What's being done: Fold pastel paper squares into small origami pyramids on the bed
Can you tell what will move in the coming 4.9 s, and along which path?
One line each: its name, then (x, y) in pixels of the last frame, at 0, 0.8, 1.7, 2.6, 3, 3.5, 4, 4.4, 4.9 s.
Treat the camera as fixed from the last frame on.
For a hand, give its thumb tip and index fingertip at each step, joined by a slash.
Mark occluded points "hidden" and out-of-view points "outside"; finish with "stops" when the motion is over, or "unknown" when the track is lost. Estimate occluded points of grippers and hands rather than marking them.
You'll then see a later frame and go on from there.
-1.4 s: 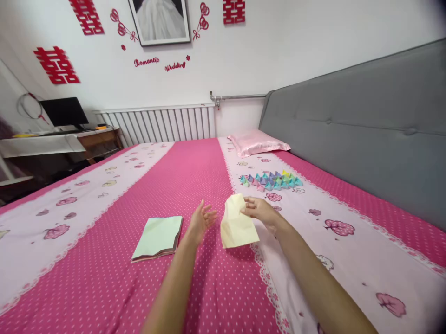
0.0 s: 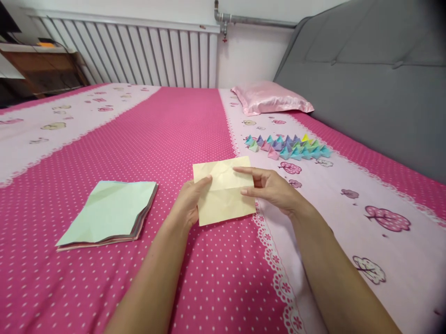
pale yellow paper square: (224, 190) (231, 178) (229, 177) (223, 171) (225, 171) (239, 179) (245, 162) (206, 174) (219, 184)
left hand: (215, 178)/(217, 175) (227, 188)/(225, 169) (220, 180)/(221, 175) (219, 179)/(220, 173) (218, 176)/(218, 171) (214, 171)/(211, 175) (210, 167)/(220, 181) (205, 171)/(213, 169) (214, 178)/(222, 174)
right hand: (243, 193)/(234, 168) (246, 179)/(245, 165) (244, 176)/(241, 169) (246, 171)/(243, 171) (254, 165)/(254, 164) (261, 157)/(263, 161) (268, 155)/(268, 155) (217, 204)/(206, 209) (230, 186)/(222, 184)

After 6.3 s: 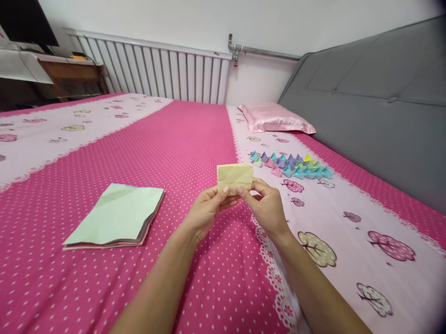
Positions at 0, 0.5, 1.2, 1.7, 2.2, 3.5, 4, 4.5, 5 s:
pale yellow paper square: (235, 178) (238, 186) (237, 199) (239, 201) (241, 199) (234, 196) (231, 186) (216, 186) (214, 180)
left hand: (231, 186)/(241, 189) (239, 193)/(243, 196) (242, 211)/(238, 206) (239, 213)/(243, 206) (246, 207)/(244, 214) (224, 182)/(241, 195) (223, 190)/(233, 187) (211, 179)/(218, 174) (213, 178)/(223, 175)
right hand: (240, 188)/(236, 190) (242, 189)/(247, 177) (244, 187)/(243, 189) (246, 183)/(247, 187) (249, 181)/(249, 184) (241, 188)/(239, 189) (235, 198)/(236, 173) (240, 196)/(231, 193) (237, 193)/(234, 190)

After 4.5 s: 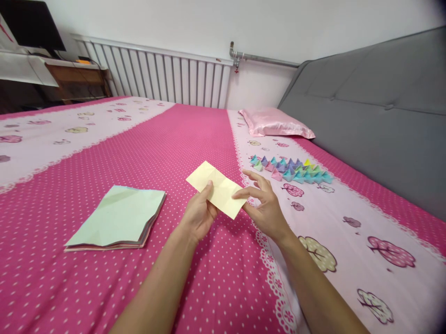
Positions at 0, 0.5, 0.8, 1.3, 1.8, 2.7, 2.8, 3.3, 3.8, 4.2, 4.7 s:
pale yellow paper square: (217, 189) (216, 183) (220, 183) (223, 180) (223, 182) (222, 180) (222, 178) (229, 183) (239, 189) (236, 191) (235, 186)
left hand: (212, 182)/(219, 177) (215, 182)/(225, 179) (225, 184)/(235, 182) (235, 194)/(241, 191) (235, 195)/(235, 196) (223, 187)/(232, 193) (224, 186)/(229, 197) (225, 193)/(229, 186) (233, 198)/(234, 180) (232, 194)/(233, 185) (233, 202)/(238, 186)
right hand: (241, 200)/(233, 196) (238, 196)/(236, 193) (242, 191)/(242, 193) (241, 194)/(250, 189) (239, 196)/(239, 192) (244, 189)/(242, 178) (243, 190)/(241, 179) (246, 195)/(261, 158) (247, 199)/(240, 192) (245, 203)/(238, 197) (243, 199)/(240, 197)

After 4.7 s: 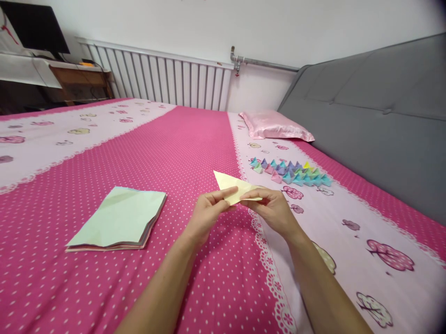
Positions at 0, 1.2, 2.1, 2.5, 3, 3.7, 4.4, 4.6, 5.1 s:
pale yellow paper square: (236, 188) (229, 181) (236, 191) (241, 200) (243, 208) (244, 209) (228, 199) (228, 201) (240, 208)
left hand: (233, 204)/(238, 188) (232, 192)/(228, 192) (228, 186)/(231, 191) (232, 191)/(234, 199) (237, 193)/(240, 197) (251, 204)/(254, 203) (222, 186)/(233, 183) (227, 190)/(237, 186) (249, 205)/(251, 209)
right hand: (243, 201)/(240, 199) (252, 185)/(251, 177) (241, 197)/(238, 193) (253, 186)/(246, 184) (238, 203)/(238, 186) (249, 198)/(241, 186) (235, 209)/(224, 188) (236, 201)/(227, 185) (247, 191)/(245, 194)

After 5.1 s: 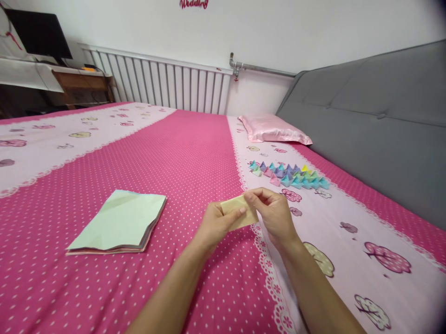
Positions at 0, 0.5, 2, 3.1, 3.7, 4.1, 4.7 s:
pale yellow paper square: (239, 211) (246, 206) (248, 212) (234, 206) (234, 201) stops
left hand: (248, 208)/(250, 212) (252, 213)/(252, 214) (241, 204)/(250, 201) (222, 206)/(229, 203) (225, 205)/(229, 195) stops
right hand: (246, 194)/(244, 197) (254, 188)/(252, 191) (247, 194)/(246, 200) (243, 211)/(239, 199) (245, 207)/(240, 194) stops

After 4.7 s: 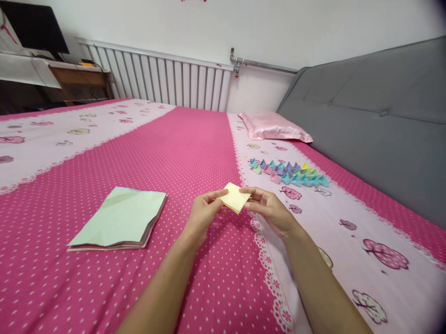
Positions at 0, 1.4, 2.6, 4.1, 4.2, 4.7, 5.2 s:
pale yellow paper square: (235, 198) (236, 196) (230, 205) (225, 208) (227, 198) (231, 186) (235, 193)
left hand: (227, 201)/(230, 191) (233, 198)/(232, 190) (237, 200)/(234, 203) (225, 188)/(227, 201) (223, 187)/(226, 191) (232, 196)/(230, 196) (232, 198)/(231, 192)
right hand: (245, 205)/(241, 191) (243, 197)/(239, 194) (241, 197)/(237, 188) (235, 206)/(237, 208) (239, 198)/(241, 200) (238, 196)/(239, 197) (251, 202)/(246, 178)

